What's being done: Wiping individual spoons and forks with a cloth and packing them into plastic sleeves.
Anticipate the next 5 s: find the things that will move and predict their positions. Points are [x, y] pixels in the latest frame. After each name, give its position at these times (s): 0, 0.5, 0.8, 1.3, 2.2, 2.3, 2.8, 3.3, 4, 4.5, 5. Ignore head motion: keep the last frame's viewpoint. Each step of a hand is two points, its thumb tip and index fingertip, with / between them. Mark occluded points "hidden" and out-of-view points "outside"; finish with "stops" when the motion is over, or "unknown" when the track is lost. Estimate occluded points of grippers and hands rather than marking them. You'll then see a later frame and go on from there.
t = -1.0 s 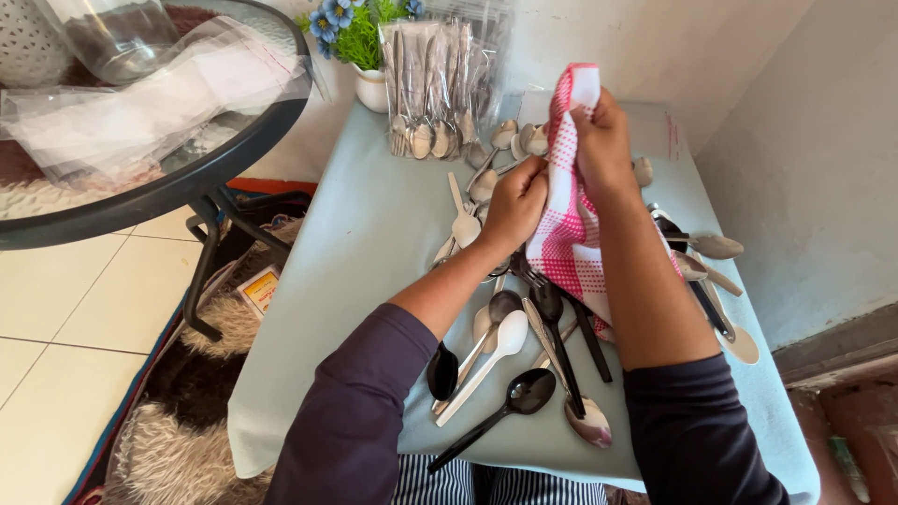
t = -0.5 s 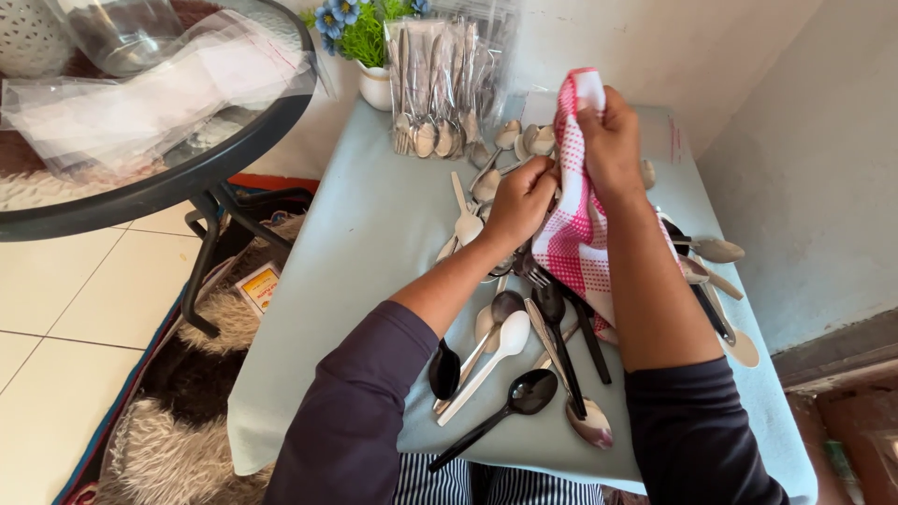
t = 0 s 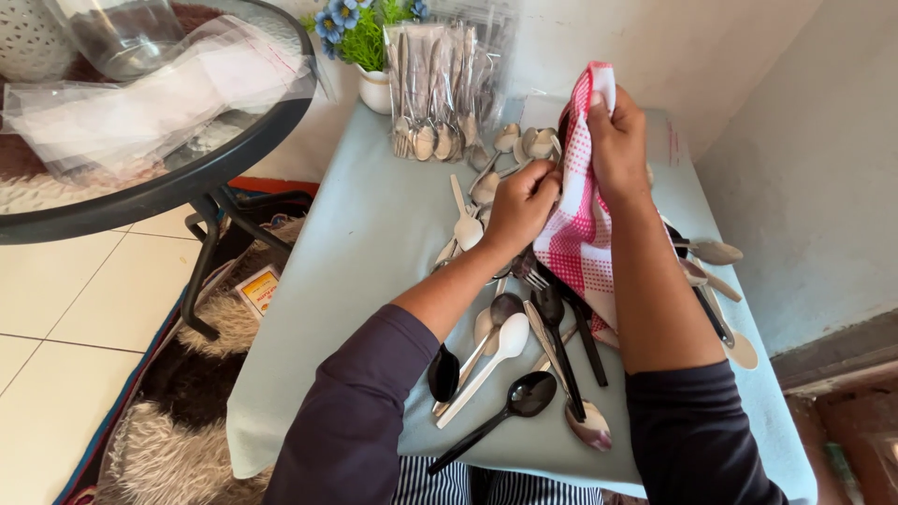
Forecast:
pink and white checkered cloth: [578, 213] [571, 212] [568, 211] [568, 213] [565, 214] [569, 211] [573, 210] [566, 216] [618, 200] [676, 182] [691, 180]
metal spoon: [556, 157] [552, 156] [548, 149] [540, 149] [535, 152] [535, 152] [532, 155] [531, 153] [530, 151] [391, 164] [386, 188]
left hand: [556, 176]/[567, 181] [553, 167]/[567, 169] [547, 159]/[559, 157] [542, 161]/[551, 161] [533, 161]/[547, 175] [530, 161]/[545, 176] [525, 161]/[537, 173] [531, 162]/[543, 174] [521, 158]/[532, 170] [388, 169]/[387, 179] [435, 197]/[420, 195]
right hand: [592, 100]/[583, 116] [594, 94]/[576, 114] [591, 101]/[566, 104] [561, 113]/[561, 113] [573, 108]/[562, 116] [586, 99]/[570, 112] [608, 88]/[579, 100] [556, 123]/[561, 120] [706, 69]/[675, 64] [847, 59]/[805, 49] [858, 61]/[839, 49]

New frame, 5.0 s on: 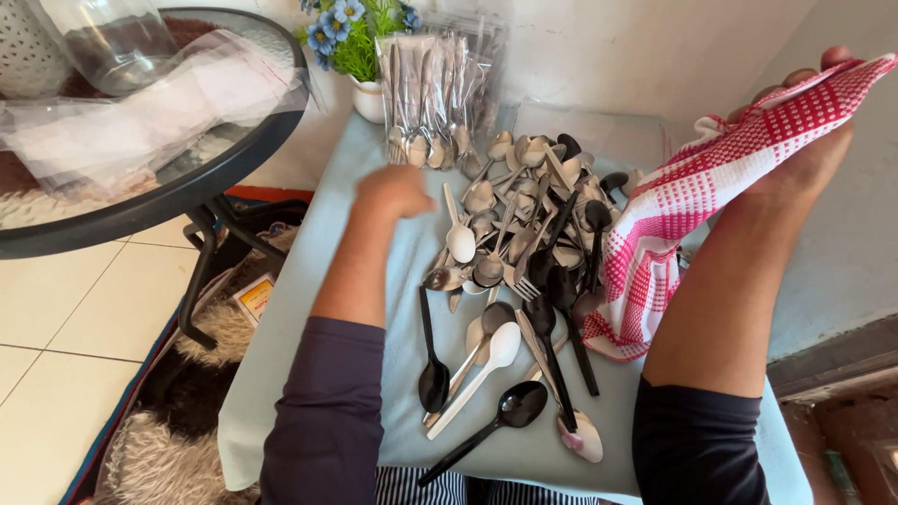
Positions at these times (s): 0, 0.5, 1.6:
pink and white checkered cloth: [688, 189] [680, 188] [605, 220]
metal spoon: [384, 200] [379, 224] [379, 224]
left hand: [432, 208]/[418, 206] [493, 243]/[503, 244] [536, 168]/[541, 162]
right hand: [851, 70]/[831, 59] [845, 66]/[820, 52] [677, 77]/[648, 63]

